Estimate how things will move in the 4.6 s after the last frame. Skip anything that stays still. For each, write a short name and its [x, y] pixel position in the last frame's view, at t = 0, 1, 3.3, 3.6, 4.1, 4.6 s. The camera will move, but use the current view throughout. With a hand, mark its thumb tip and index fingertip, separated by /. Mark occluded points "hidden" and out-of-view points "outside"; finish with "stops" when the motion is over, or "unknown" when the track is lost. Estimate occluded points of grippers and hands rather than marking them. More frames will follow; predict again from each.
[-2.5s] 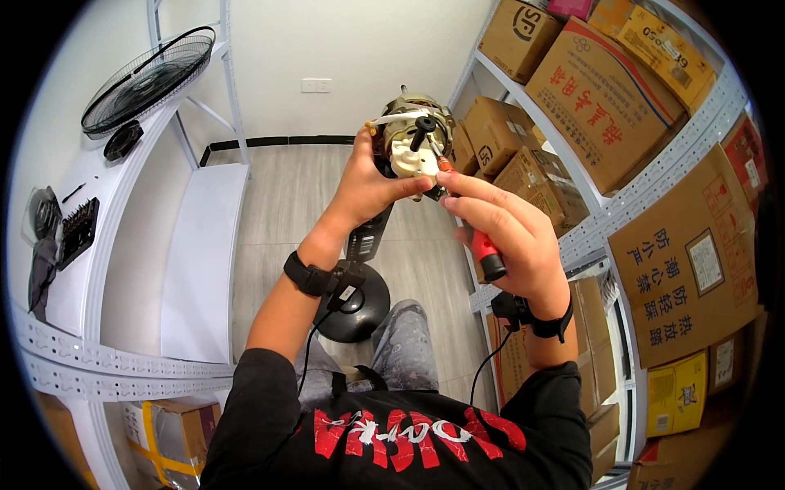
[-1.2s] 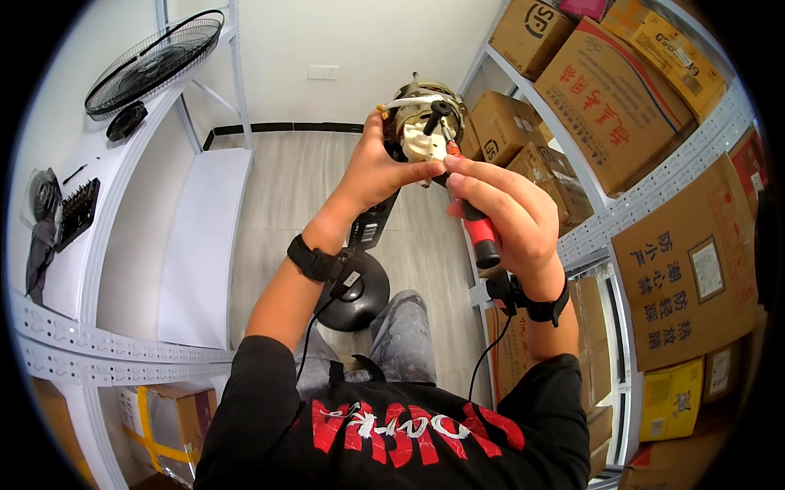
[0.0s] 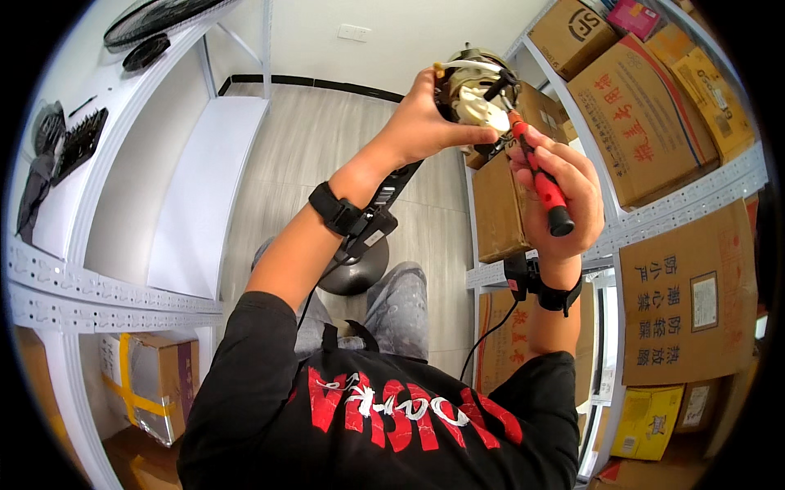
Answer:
red and black screwdriver: [537, 174] [582, 230] [532, 129] [536, 136] [533, 134] [535, 121]
fan motor with cream gearbox: [476, 96] [474, 94] [458, 76] stops
small black wired capacitor: [489, 148] [489, 148] [537, 114] [534, 121] [541, 110] [554, 95]
left hand: [495, 138]/[459, 77] [489, 128]/[457, 66] [456, 98]/[439, 65] [458, 101]/[441, 66] [460, 105]/[445, 69] [464, 110]/[446, 68]
right hand: [512, 164]/[540, 148] [600, 233]/[580, 197] [519, 107]/[508, 104] [510, 118]/[514, 102] [500, 116]/[523, 99] [511, 102]/[534, 79]

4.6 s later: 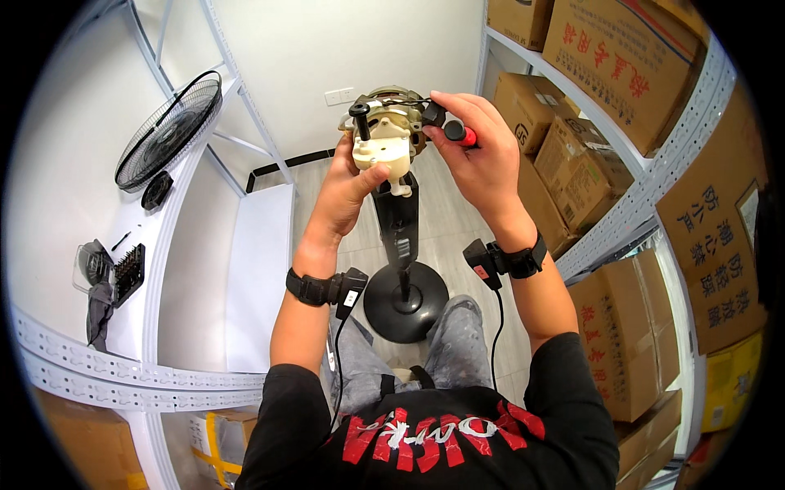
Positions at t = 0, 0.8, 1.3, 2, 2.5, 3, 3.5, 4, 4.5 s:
red and black screwdriver: [464, 136] [487, 148] [475, 164] [461, 186] [479, 170] [494, 163] [504, 155] [497, 152] [484, 156]
small black wired capacitor: [433, 114] [450, 141] [433, 164] [421, 172] [430, 165] [451, 154] [471, 127] [448, 129] [452, 131]
right hand: [433, 130]/[438, 96] [451, 157]/[450, 128] [449, 161]/[440, 145] [428, 185]/[440, 142] [436, 170]/[439, 138] [464, 159]/[448, 128] [474, 143]/[474, 116] [462, 150]/[452, 117] [451, 156]/[460, 110]

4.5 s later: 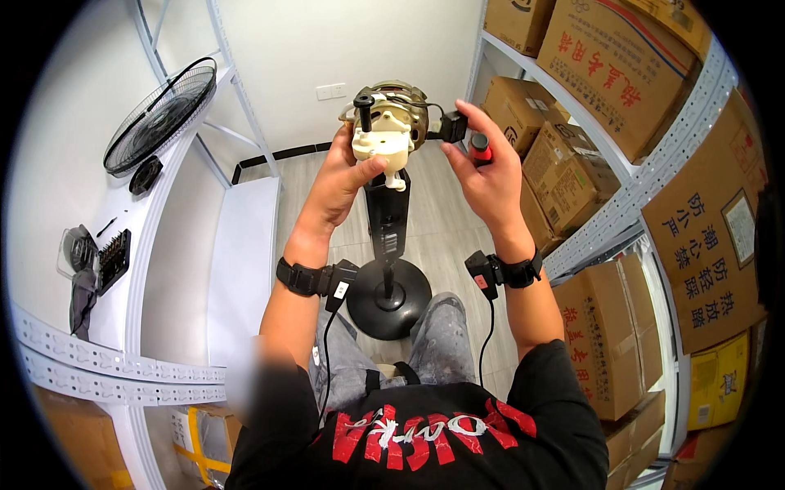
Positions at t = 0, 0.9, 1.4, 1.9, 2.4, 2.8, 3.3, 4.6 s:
red and black screwdriver: [481, 153] [441, 183] [447, 179] [452, 169] [448, 172] [445, 170] [461, 170] [459, 172]
small black wired capacitor: [453, 126] [421, 150] [431, 150] [430, 146] [432, 147] [430, 147] [437, 146] [435, 138]
left hand: [386, 157]/[379, 116] [386, 156]/[381, 116] [385, 157]/[380, 118] [382, 158]/[379, 117] [384, 160]/[378, 119] [383, 164]/[378, 123] [377, 163]/[374, 121] [355, 161]/[373, 128]
right hand: [448, 151]/[460, 107] [426, 167]/[428, 138] [431, 165]/[437, 134] [427, 162]/[442, 128] [428, 163]/[443, 131] [428, 163]/[440, 133] [433, 163]/[447, 129] [431, 161]/[448, 121]

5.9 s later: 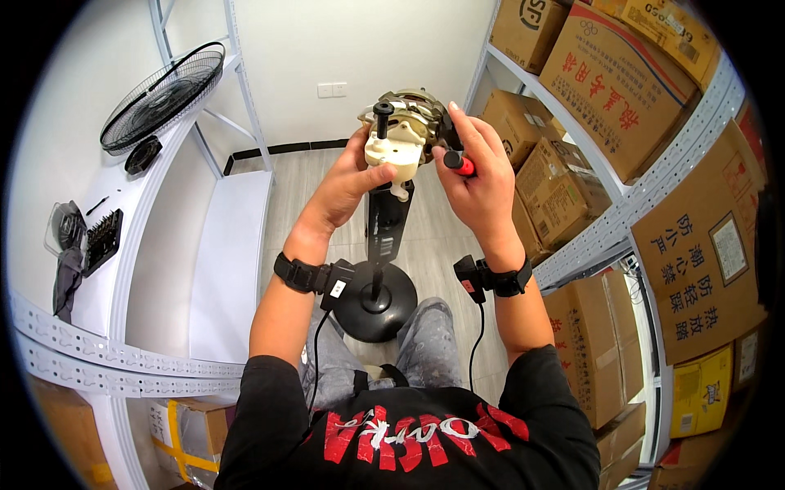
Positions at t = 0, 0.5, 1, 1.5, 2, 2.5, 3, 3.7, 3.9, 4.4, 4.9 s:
red and black screwdriver: [461, 165] [471, 142] [474, 141] [479, 181] [478, 198] [467, 192] [462, 197] [455, 189] [455, 190] [458, 184] [460, 191]
small black wired capacitor: [448, 130] [444, 120] [449, 126] [451, 167] [446, 172] [445, 170] [444, 177] [442, 165] [442, 165] [448, 163] [439, 171]
left hand: [396, 167]/[389, 122] [402, 169]/[390, 122] [399, 172]/[389, 124] [396, 183]/[390, 130] [394, 183]/[397, 131] [401, 184]/[394, 128] [398, 185]/[392, 130] [385, 184]/[386, 132] [385, 183]/[387, 134] [393, 185]/[388, 133] [378, 184]/[381, 134]
right hand: [443, 154]/[453, 103] [438, 141]/[453, 103] [430, 143]/[454, 110] [441, 178]/[452, 151] [437, 188]/[457, 171] [433, 184]/[457, 169] [432, 189]/[457, 173] [438, 187]/[453, 161] [438, 188]/[452, 160] [438, 182]/[454, 159] [432, 186]/[451, 163]

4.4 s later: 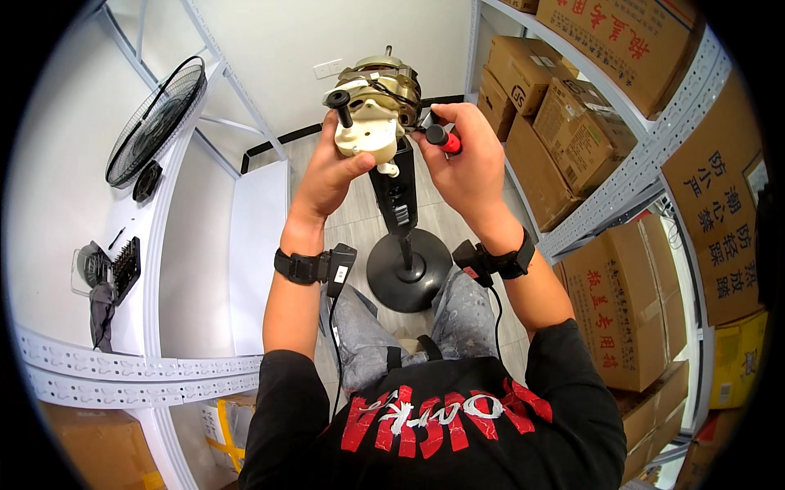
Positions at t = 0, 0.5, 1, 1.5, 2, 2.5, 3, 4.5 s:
red and black screwdriver: [448, 141] [451, 148] [480, 141] [481, 141] [458, 152] [462, 158] [497, 158] [358, 99]
fan motor with cream gearbox: [374, 108] [368, 112] [366, 111] [363, 110] [365, 113] [377, 131] [384, 132] [405, 129]
small black wired capacitor: [432, 120] [423, 130] [433, 137] [436, 134] [426, 141] [430, 145] [466, 137] [332, 144]
left hand: [371, 157]/[364, 101] [353, 159]/[358, 104] [337, 155]/[350, 102] [326, 153]/[347, 107] [326, 156]/[346, 114] [368, 178]/[349, 131] [390, 197]/[385, 155] [332, 144]/[326, 131]
right hand: [426, 142]/[437, 114] [420, 148]/[433, 119] [437, 146]/[439, 119] [445, 137]/[439, 119] [427, 158]/[434, 135] [425, 160]/[436, 140] [460, 149]/[470, 127] [325, 122]/[334, 113]

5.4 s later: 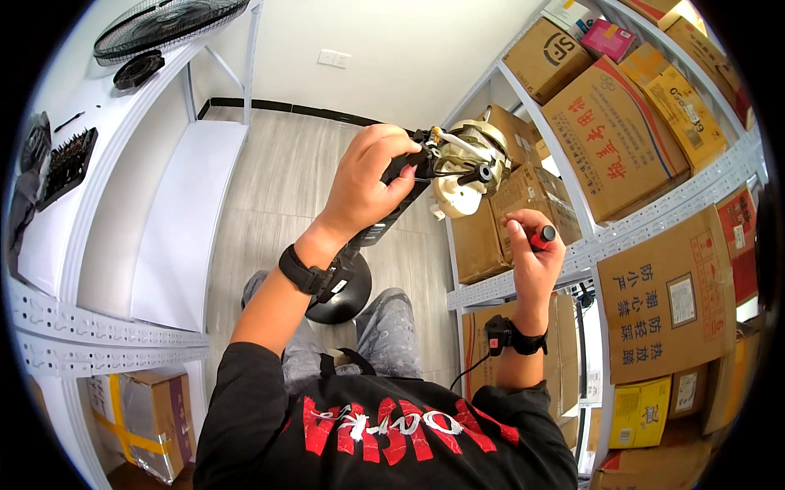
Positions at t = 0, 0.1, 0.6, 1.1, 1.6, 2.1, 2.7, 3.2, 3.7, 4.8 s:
red and black screwdriver: [540, 240] [538, 247] [533, 261] [533, 258] [524, 257] [519, 262] [520, 262] [521, 255] [520, 222] [522, 210]
fan motor with cream gearbox: [469, 167] [469, 167] [469, 167] [469, 167] [469, 167] [469, 167] [469, 167] [469, 167] [469, 167] [468, 144]
small black wired capacitor: [412, 160] [410, 166] [421, 179] [411, 152] [431, 171] [439, 171] [489, 131] [514, 222] [501, 202] [507, 182]
left hand: [407, 163]/[413, 147] [410, 172]/[409, 154] [414, 175]/[420, 167] [400, 161]/[412, 146] [428, 187]/[430, 159] [443, 193]/[435, 173] [485, 149]/[482, 117] [509, 247]/[523, 228] [407, 222]/[402, 170] [456, 195]/[422, 140]
right hand: [511, 222]/[511, 221] [510, 232]/[509, 230] [510, 248]/[507, 245] [507, 246]/[505, 244] [498, 248]/[496, 246] [492, 252]/[489, 249] [494, 250]/[494, 244] [488, 249]/[519, 202] [491, 214]/[514, 192] [512, 191]/[503, 181]

